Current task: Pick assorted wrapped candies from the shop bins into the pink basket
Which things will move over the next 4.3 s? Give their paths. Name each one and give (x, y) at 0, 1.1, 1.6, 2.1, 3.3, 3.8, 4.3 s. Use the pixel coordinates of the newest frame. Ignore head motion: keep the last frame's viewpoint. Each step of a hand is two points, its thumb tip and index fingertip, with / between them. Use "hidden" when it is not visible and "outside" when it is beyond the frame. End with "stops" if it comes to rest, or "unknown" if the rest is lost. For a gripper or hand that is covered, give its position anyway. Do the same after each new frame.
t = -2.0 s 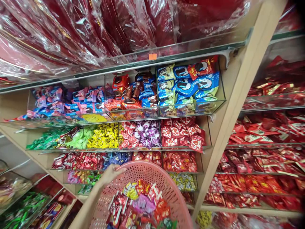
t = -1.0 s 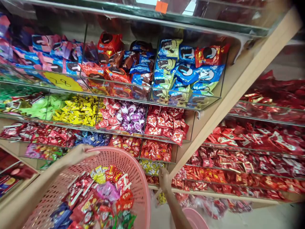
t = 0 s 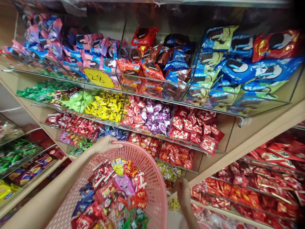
pink perforated plastic basket: (111, 193) (105, 211) (103, 212) (100, 211) (101, 210) (105, 206) (105, 206)
left hand: (121, 147)/(115, 149) (123, 152)/(115, 153) (120, 153)/(112, 155) (119, 153)/(112, 155) (121, 153)/(114, 154) (124, 152)/(118, 153) (126, 151)/(120, 152)
right hand: (178, 179)/(177, 179) (116, 178)/(124, 176) (110, 172)/(121, 169) (118, 165)/(121, 167) (118, 172)/(116, 174) (141, 164)/(138, 169) (134, 175)/(135, 174)

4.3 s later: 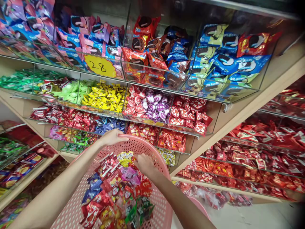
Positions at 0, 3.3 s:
pink perforated plastic basket: (113, 188) (113, 176)
left hand: (128, 139)/(121, 142) (122, 139)/(114, 142)
right hand: (136, 161)/(136, 161) (177, 166)/(180, 160)

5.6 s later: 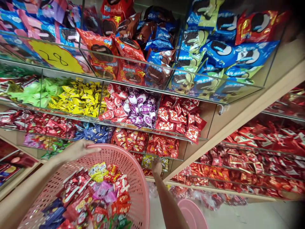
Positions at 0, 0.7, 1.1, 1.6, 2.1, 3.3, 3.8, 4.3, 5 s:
pink perforated plastic basket: (87, 197) (86, 198) (88, 200) (89, 212) (85, 222) (79, 227) outside outside outside
yellow and white wrapped candy: hidden hidden (157, 167) (128, 184) (107, 183) (102, 172) (99, 173) hidden hidden
left hand: (101, 151)/(93, 155) (101, 150)/(93, 154) (102, 150)/(94, 152) (109, 152)/(102, 154) (109, 154)/(98, 157) (105, 155)/(97, 158) (102, 155)/(95, 159) stops
right hand: (153, 160)/(154, 160) (149, 162)/(150, 163) (157, 170)/(159, 165) (133, 188)/(127, 177) (107, 188)/(109, 182) (105, 171)/(102, 170) (105, 167)/(100, 166) (120, 204)/(117, 196) (62, 226)/(68, 218)

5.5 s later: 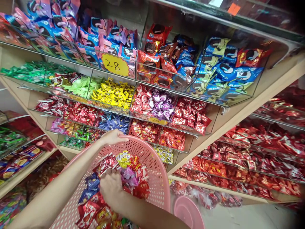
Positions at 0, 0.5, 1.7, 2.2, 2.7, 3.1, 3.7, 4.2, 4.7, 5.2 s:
pink perforated plastic basket: (111, 190) (111, 192) (113, 191) (114, 189) (112, 183) (108, 180) (110, 184) (112, 187) stops
red and orange candy packet: hidden hidden hidden hidden hidden hidden hidden (141, 139) (128, 155) (121, 162)
left hand: (129, 140)/(121, 142) (129, 139)/(120, 141) (130, 138)/(122, 140) (130, 138)/(122, 141) (127, 137)/(120, 139) (122, 136)/(114, 139) (123, 136)/(116, 139) (126, 136)/(119, 138) stops
right hand: (104, 181)/(105, 178) (119, 173)/(117, 172) (120, 164)/(121, 165) (117, 172)/(115, 174) (136, 149)/(132, 150) (147, 131)/(148, 134) (146, 130)/(146, 132) (143, 146)/(145, 149) (132, 156)/(132, 157) (122, 157)/(123, 157)

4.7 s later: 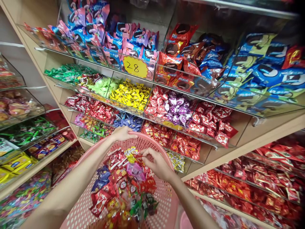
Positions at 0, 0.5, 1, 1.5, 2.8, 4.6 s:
pink perforated plastic basket: (122, 186) (121, 186) (121, 187) (120, 188) (116, 182) (115, 191)
red and orange candy packet: (140, 156) (133, 162) (133, 158) (115, 168) hidden hidden
left hand: (138, 137)/(130, 138) (138, 137)/(130, 138) (139, 137)/(132, 138) (138, 137)/(131, 139) (130, 137)/(124, 138) (132, 139)/(125, 140)
right hand: (143, 158)/(144, 159) (134, 157)/(134, 157) (129, 166)/(130, 155) (122, 171)/(113, 169) (164, 191)/(172, 179) (163, 205)/(166, 188)

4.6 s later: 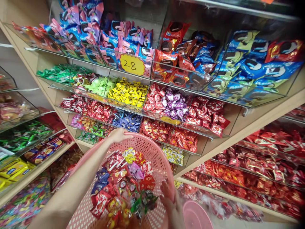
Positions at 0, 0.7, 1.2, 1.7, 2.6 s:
pink perforated plastic basket: (119, 187) (120, 208) (97, 186) (95, 166) (88, 161)
left hand: (133, 136)/(125, 138) (133, 146)/(124, 149) (117, 135)/(109, 138) (115, 127)/(107, 129) (109, 123)/(104, 125)
right hand: (166, 196)/(168, 180) (170, 218)/(172, 199) (143, 190)/(146, 180) (135, 171)/(139, 168) (131, 128)/(131, 126)

